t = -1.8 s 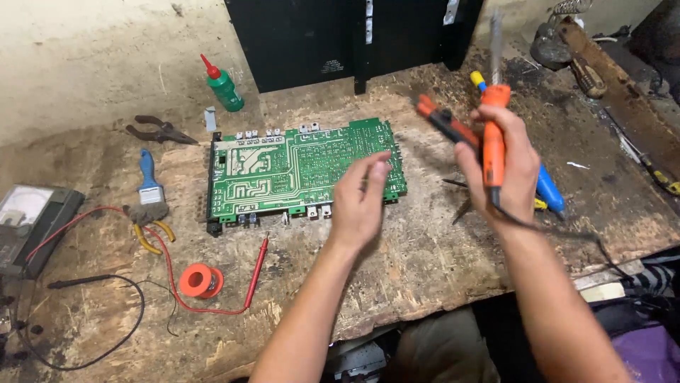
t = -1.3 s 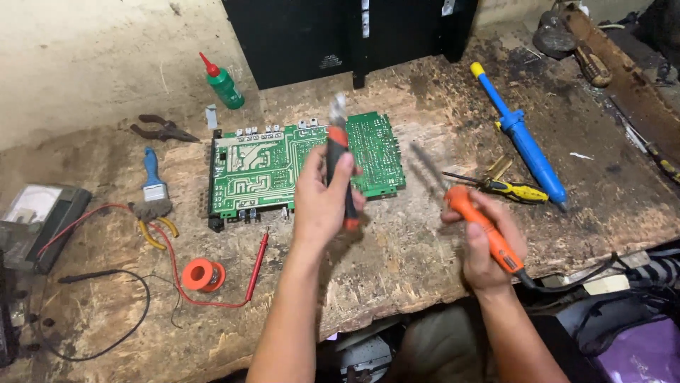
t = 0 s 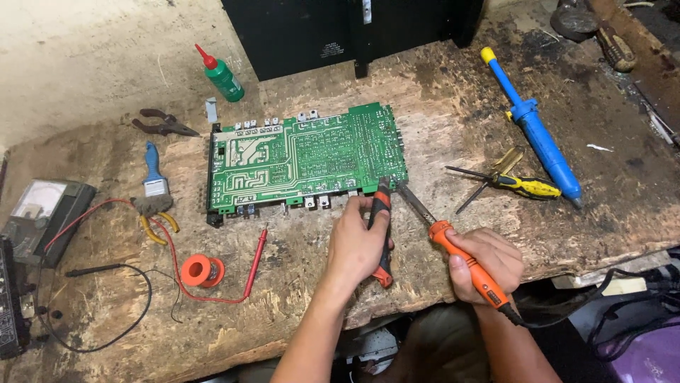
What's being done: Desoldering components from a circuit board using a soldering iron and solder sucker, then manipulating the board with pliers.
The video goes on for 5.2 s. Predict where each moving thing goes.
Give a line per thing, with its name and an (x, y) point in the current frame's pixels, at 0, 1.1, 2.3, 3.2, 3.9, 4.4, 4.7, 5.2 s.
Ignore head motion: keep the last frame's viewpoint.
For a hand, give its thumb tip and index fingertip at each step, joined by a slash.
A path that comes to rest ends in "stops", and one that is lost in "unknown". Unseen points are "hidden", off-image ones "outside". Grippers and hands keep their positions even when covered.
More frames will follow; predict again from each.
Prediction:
orange soldering iron: (450, 240) (453, 242) (451, 240) (450, 243) (459, 243) (455, 241) (466, 238) (474, 220)
orange and black utility knife: (380, 228) (386, 230) (387, 230) (383, 229) (375, 220) (368, 207) (360, 207) (347, 203)
left hand: (390, 218)/(383, 212) (377, 210)/(380, 207) (393, 220)/(386, 213) (375, 209)/(380, 207) (372, 206)/(370, 197) (378, 208)/(371, 203) (379, 211)/(365, 199) (374, 204)/(365, 197)
right hand: (453, 255)/(446, 239) (459, 251)/(451, 238) (456, 251)/(450, 238) (455, 253)/(447, 241) (468, 258)/(460, 238) (465, 255)/(456, 238) (479, 249)/(467, 227) (480, 236)/(472, 211)

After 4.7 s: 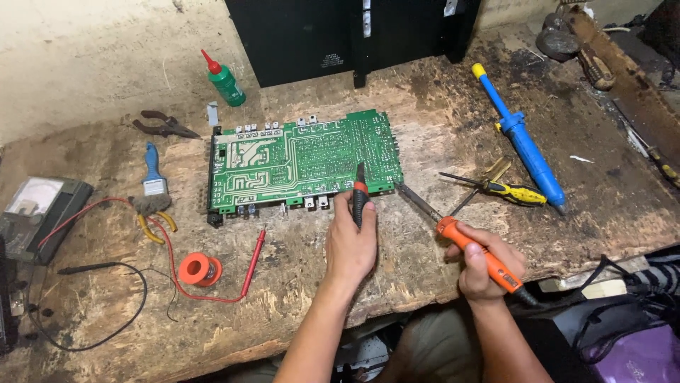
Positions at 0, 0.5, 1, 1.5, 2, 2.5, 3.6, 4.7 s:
orange soldering iron: (459, 236) (467, 218) (362, 121) (356, 102) (392, 161) (419, 155) (393, 193) (393, 200)
orange and black utility knife: (359, 206) (346, 202) (332, 249) (318, 243) (286, 248) (262, 256) (259, 267) (259, 268)
green circuit board: (305, 165) (305, 165) (305, 165) (306, 162) (315, 179) (313, 155) stops
left hand: (377, 210)/(363, 199) (373, 203)/(363, 197) (341, 239)/(339, 232) (324, 228)/(324, 219) (304, 230)/(302, 228) (273, 248)/(279, 237) (273, 269)/(279, 250) (268, 265)/(280, 246)
right hand: (472, 247)/(460, 226) (472, 234)/(465, 211) (362, 150)/(356, 123) (361, 131)/(349, 108) (398, 195)/(386, 171) (434, 156)/(424, 147) (397, 180)/(392, 184) (396, 190)/(393, 190)

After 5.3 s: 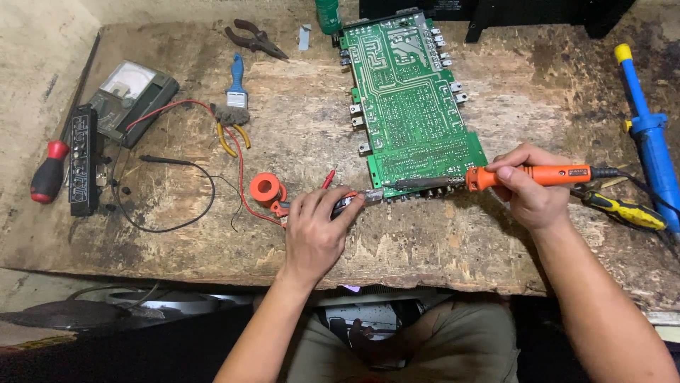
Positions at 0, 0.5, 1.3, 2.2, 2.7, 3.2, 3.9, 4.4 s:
orange soldering iron: (492, 178) (492, 178) (491, 181) (495, 178) (494, 181) (493, 184) (483, 220) (484, 226)
left hand: (341, 206)/(362, 192) (346, 209)/(363, 194) (343, 210)/(362, 193) (341, 208)/(361, 190) (349, 208)/(366, 192) (347, 210)/(367, 190) (351, 211)/(363, 191) (354, 211)/(365, 192)
right hand: (498, 167)/(494, 168) (503, 169)/(496, 169) (499, 172)/(494, 171) (508, 170)/(499, 170) (508, 173)/(501, 172) (504, 176)/(498, 174) (494, 224)/(491, 217) (491, 231)/(489, 223)

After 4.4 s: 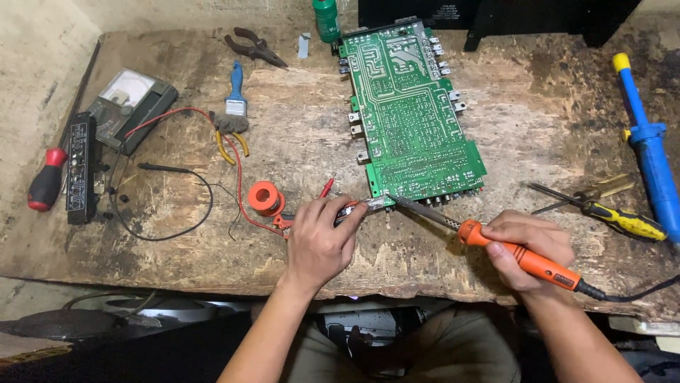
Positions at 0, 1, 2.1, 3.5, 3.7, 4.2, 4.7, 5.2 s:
orange soldering iron: (483, 237) (477, 235) (481, 229) (484, 201) (508, 181) (508, 193) (490, 199) (494, 197)
orange and black utility knife: (337, 215) (335, 213) (330, 231) (349, 203) (350, 204) (300, 178) stops
red multimeter probe: (326, 188) (326, 188) (326, 188) hidden hidden (339, 212) (332, 220) (325, 228)
left hand: (353, 220)/(364, 201) (339, 213)/(364, 197) (363, 217)/(352, 214) (381, 205)/(374, 210) (381, 208)/(377, 212) (305, 174)/(305, 149) (353, 168)/(349, 170) (365, 184)/(360, 184)
right hand: (490, 243)/(489, 234) (482, 239)/(481, 235) (491, 233)/(488, 223) (488, 201)/(489, 194) (521, 186)/(514, 174) (536, 193)/(518, 182) (510, 199)/(496, 189) (515, 196)/(502, 187)

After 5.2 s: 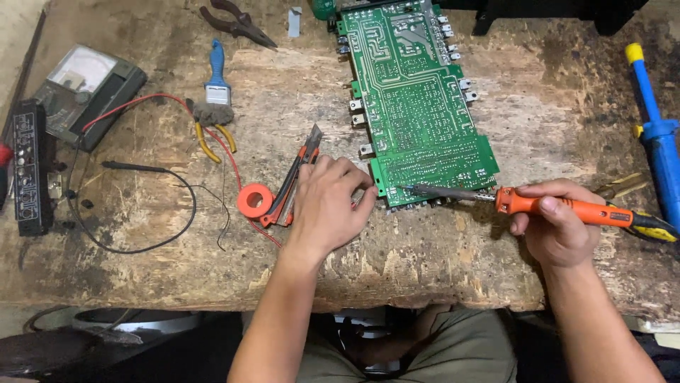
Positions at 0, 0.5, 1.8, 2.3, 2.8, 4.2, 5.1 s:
orange soldering iron: (517, 202) outside hidden hidden hidden hidden hidden
yellow-handled cutting pliers: (212, 134) (212, 134) hidden (207, 133) hidden (536, 212) (422, 188)
bunch of yellow-handled screwdrivers: (642, 223) (642, 223) (609, 158) (574, 152) (580, 159) stops
left hand: (375, 188)/(368, 186) (373, 173)/(365, 177) (359, 169)/(363, 172) (231, 140)/(191, 152) (214, 132)/(141, 114) (374, 133)/(369, 121) (364, 134)/(362, 161)
right hand: (543, 203)/(526, 191) outside (589, 161)/(607, 149) (561, 154)/(573, 135) (567, 158)/(578, 139) (511, 235)/(533, 216) (461, 190)/(434, 180)

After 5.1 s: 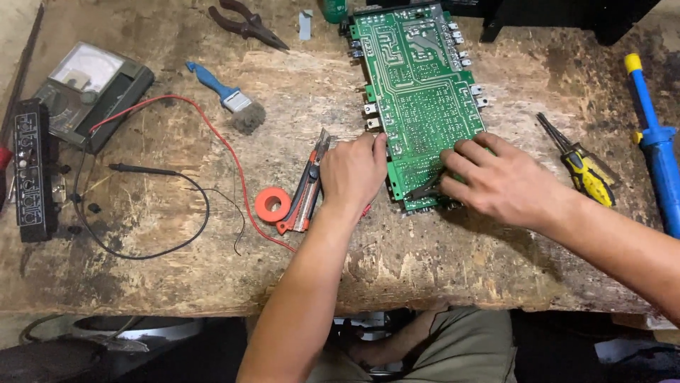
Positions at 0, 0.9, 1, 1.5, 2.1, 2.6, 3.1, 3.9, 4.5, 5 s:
yellow-handled cutting pliers: (433, 187) (431, 185) (439, 178) (437, 183) (435, 189) (434, 186) (449, 179) (445, 191) (445, 180) (422, 208)
right hand: (475, 189)/(449, 179) (463, 183)/(457, 181) (466, 176)/(462, 170) (461, 187)/(458, 178) (475, 191)/(456, 184) (442, 200)/(450, 181) (449, 200)/(450, 175) (452, 216)/(450, 191) (447, 206)/(445, 179) (427, 225)/(423, 211)

